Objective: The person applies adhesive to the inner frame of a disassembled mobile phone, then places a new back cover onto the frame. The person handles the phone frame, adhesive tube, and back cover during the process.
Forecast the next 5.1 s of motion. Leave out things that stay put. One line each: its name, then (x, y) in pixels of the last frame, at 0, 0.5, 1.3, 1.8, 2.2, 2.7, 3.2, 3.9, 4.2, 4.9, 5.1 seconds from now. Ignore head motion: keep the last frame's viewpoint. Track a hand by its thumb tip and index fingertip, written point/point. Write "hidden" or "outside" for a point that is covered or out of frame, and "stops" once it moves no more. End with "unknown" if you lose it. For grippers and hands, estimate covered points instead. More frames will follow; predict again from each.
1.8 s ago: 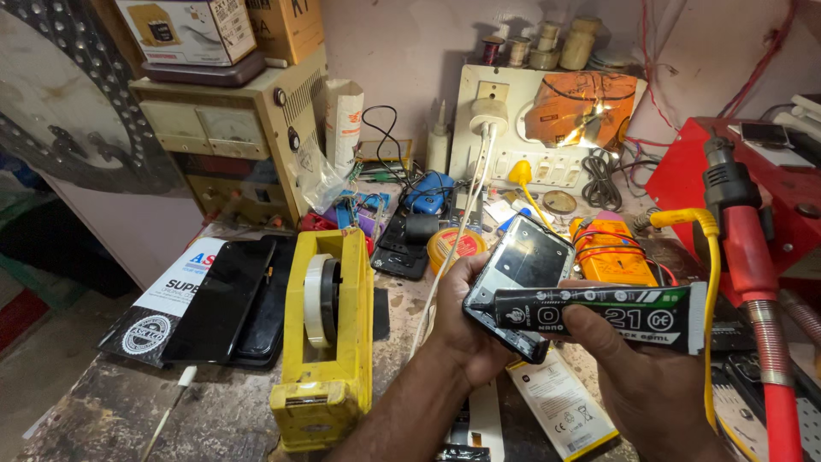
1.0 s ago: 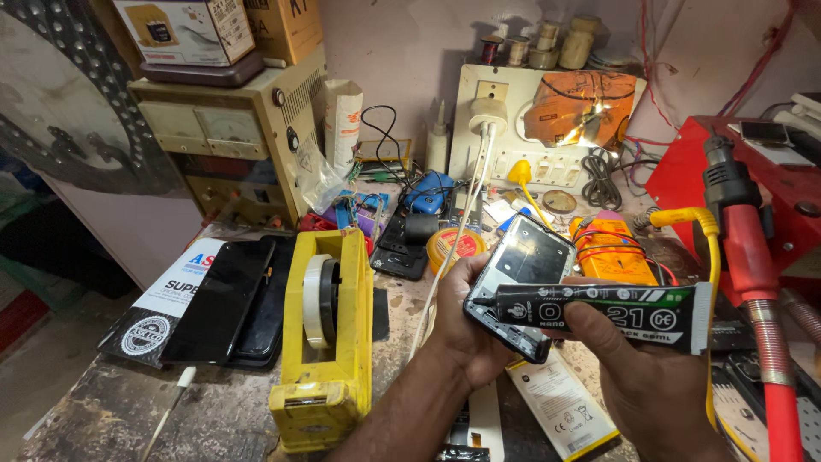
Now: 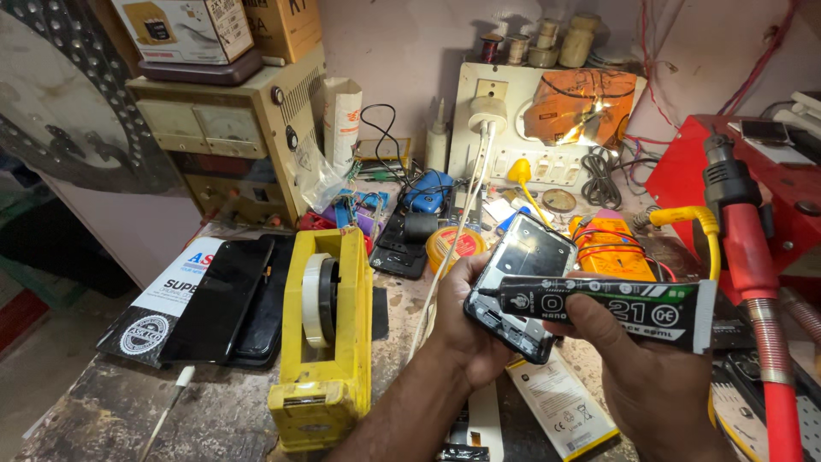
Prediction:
disassembled phone frame: (520, 275) (521, 282) (531, 269) (540, 281) (540, 282) (542, 281) stops
black adhesive tube: (603, 305) (605, 312) (621, 290) (606, 274) (598, 272) (597, 275) (596, 275) (596, 279) (598, 279) (602, 285) (603, 285)
left hand: (492, 254)/(539, 255) (490, 254)/(539, 254) (453, 227)/(559, 240) (445, 235)/(566, 249) (443, 236)/(566, 250) (446, 235)/(566, 250) (447, 234)/(567, 252) (452, 233)/(567, 251) stops
right hand: (580, 303)/(587, 269) (578, 307)/(578, 281) (602, 283)/(599, 263) (584, 269)/(592, 242) (576, 266)/(584, 246) (574, 269)/(580, 249) (574, 269)/(577, 249) (574, 274)/(583, 247) (576, 270)/(586, 244) (577, 278)/(590, 248) (579, 281)/(585, 251)

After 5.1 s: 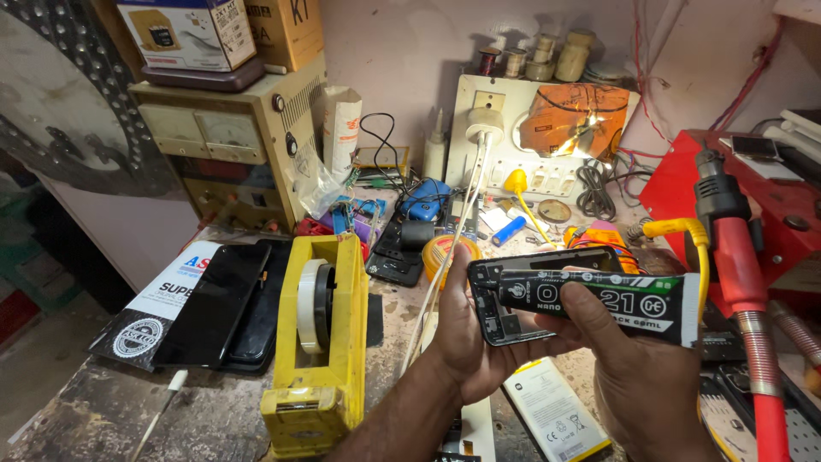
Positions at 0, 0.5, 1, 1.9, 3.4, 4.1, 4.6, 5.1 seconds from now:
disassembled phone frame: (541, 296) (543, 295) (540, 294) (540, 288) (543, 290) (547, 295) (589, 295) (591, 299)
black adhesive tube: (598, 298) (599, 297) (600, 301) (600, 307) (605, 313) (608, 315) (644, 322) (629, 325)
left hand: (452, 242)/(564, 266) (453, 242)/(565, 267) (450, 241)/(563, 263) (449, 240)/(558, 262) (453, 244)/(555, 263) (457, 244)/(564, 266) (504, 235)/(596, 253) (502, 241)/(594, 259)
right hand: (574, 293)/(580, 263) (574, 291)/(582, 263) (577, 297)/(578, 272) (578, 303)/(594, 264) (582, 309)/(593, 277) (584, 311)/(593, 288) (618, 314)/(642, 275) (601, 320)/(615, 299)

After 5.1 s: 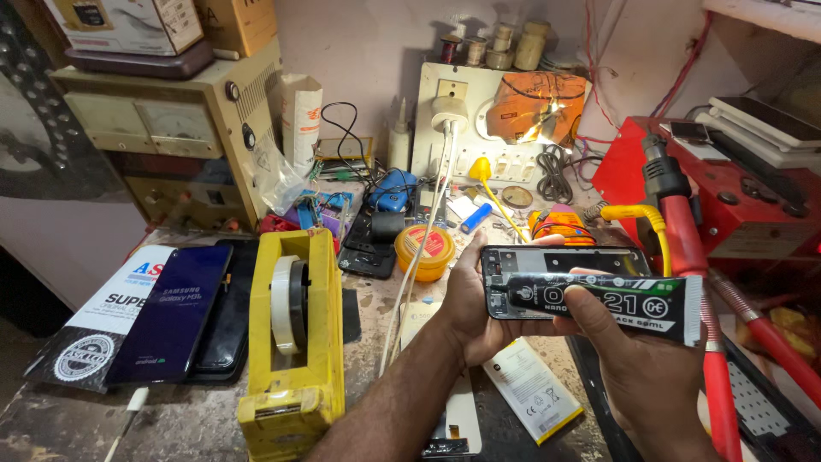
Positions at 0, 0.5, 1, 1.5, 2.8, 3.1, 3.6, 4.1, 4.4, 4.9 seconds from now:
disassembled phone frame: (564, 278) (563, 280) (561, 281) (561, 282) (561, 283) (561, 284) (559, 284) (559, 283) (557, 283) (548, 279)
black adhesive tube: (602, 300) (603, 301) (607, 303) (608, 305) (607, 304) (607, 308) (611, 309) (608, 308) (607, 311) (621, 310)
left hand: (478, 228)/(565, 240) (478, 230)/(564, 242) (476, 228)/(564, 245) (477, 228)/(565, 244) (477, 227)/(566, 247) (476, 224)/(566, 246) (476, 222)/(565, 245) (476, 223)/(567, 246) (478, 220)/(567, 245) (463, 217)/(552, 233)
right hand: (576, 298)/(587, 277) (577, 297)/(592, 276) (583, 303)/(598, 285) (583, 305)/(596, 290) (584, 309)/(594, 286) (583, 308)/(594, 289) (586, 306)/(591, 298) (585, 309)/(596, 290) (586, 313)/(595, 297) (595, 306)/(602, 293)

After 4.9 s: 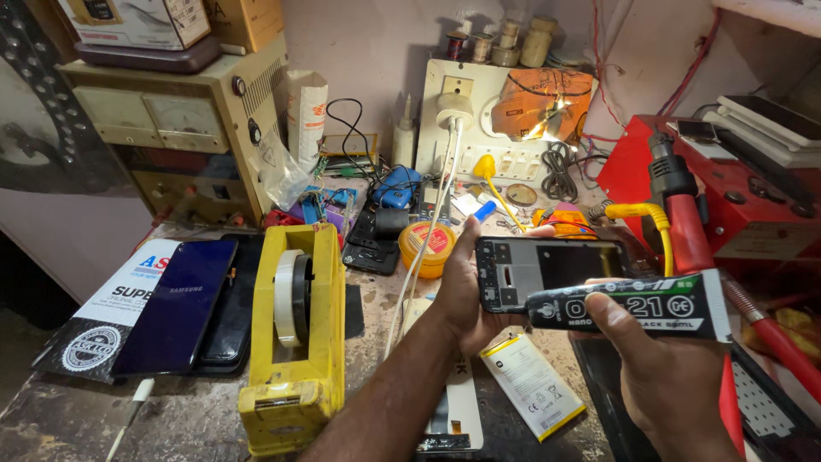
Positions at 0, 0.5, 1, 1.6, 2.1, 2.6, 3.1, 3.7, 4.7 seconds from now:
disassembled phone frame: (552, 276) (532, 246) (519, 274) (521, 302) (524, 306) (527, 314) (528, 319) stops
black adhesive tube: (625, 307) (643, 277) (634, 265) (585, 250) (570, 258) (561, 257) (564, 258) (565, 258) (573, 257)
left hand: (467, 213)/(557, 229) (495, 245)/(515, 198) (452, 220)/(529, 233) (440, 224)/(520, 219) (448, 228)/(527, 229) (451, 229)/(532, 236) (450, 232)/(537, 242) (453, 232)/(534, 241) (454, 228)/(542, 240)
right hand: (598, 303)/(606, 290) (650, 265)/(624, 265) (650, 247)/(609, 251) (567, 245)/(574, 231) (546, 255)/(551, 242) (538, 258)/(543, 243) (543, 257)/(545, 245) (543, 259)/(547, 247) (550, 255)/(558, 243)

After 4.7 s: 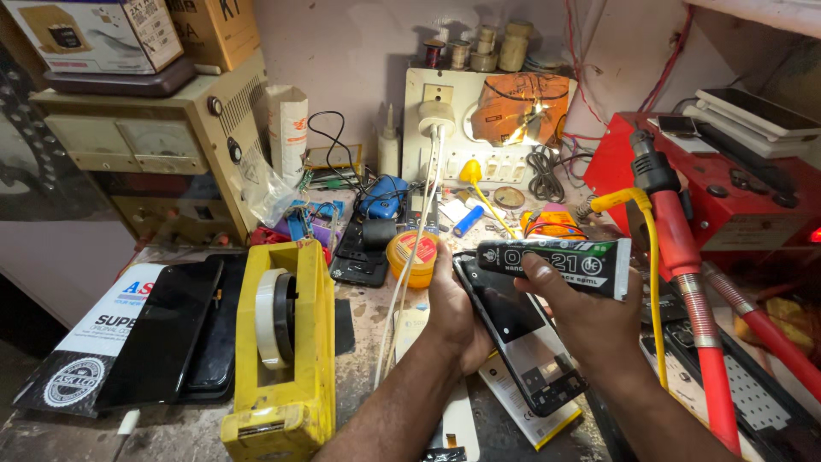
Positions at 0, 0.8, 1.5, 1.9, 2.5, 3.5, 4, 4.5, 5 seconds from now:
black adhesive tube: (553, 263) (559, 264) (568, 263) (568, 264) (574, 262) (578, 260) (582, 259) stops
left hand: (435, 238)/(524, 246) (436, 241)/(528, 248) (433, 238)/(532, 254) (434, 239)/(532, 255) (435, 240)/(530, 253) (435, 237)/(530, 252) (436, 237)/(530, 257) (437, 239)/(530, 253) (438, 238)/(530, 264)
right hand: (530, 262)/(538, 249) (535, 263)/(540, 258) (546, 261)/(554, 246) (544, 261)/(550, 248) (553, 261)/(560, 247) (558, 260)/(561, 249) (560, 256)/(566, 243) stops

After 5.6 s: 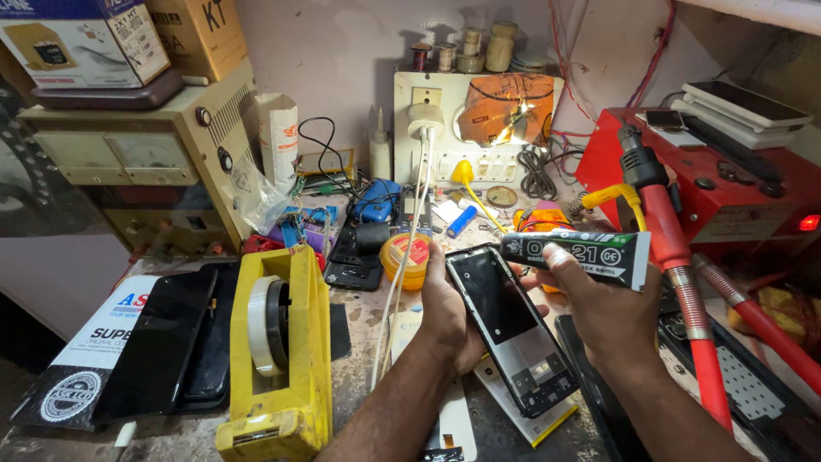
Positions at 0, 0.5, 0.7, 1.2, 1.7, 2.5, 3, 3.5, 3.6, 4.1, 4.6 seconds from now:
disassembled phone frame: (511, 330) (511, 330) (510, 331) (511, 330) (510, 331) (508, 332) (507, 332) (494, 330) stops
black adhesive tube: (575, 254) (574, 254) (578, 254) (578, 254) (575, 255) (564, 261) (564, 263) (557, 267) stops
left hand: (426, 244)/(517, 269) (427, 242)/(518, 268) (427, 242)/(518, 266) (423, 245)/(504, 252) (425, 243)/(504, 252) (431, 243)/(504, 269) (432, 242)/(503, 270) (420, 238)/(486, 271) stops
right hand: (553, 251)/(560, 244) (552, 252)/(559, 244) (556, 250)/(566, 239) (557, 251)/(569, 242) (554, 252)/(559, 247) (543, 263)/(546, 262) (542, 266)/(544, 265) (534, 272)/(539, 275) (533, 270)/(540, 274) stops

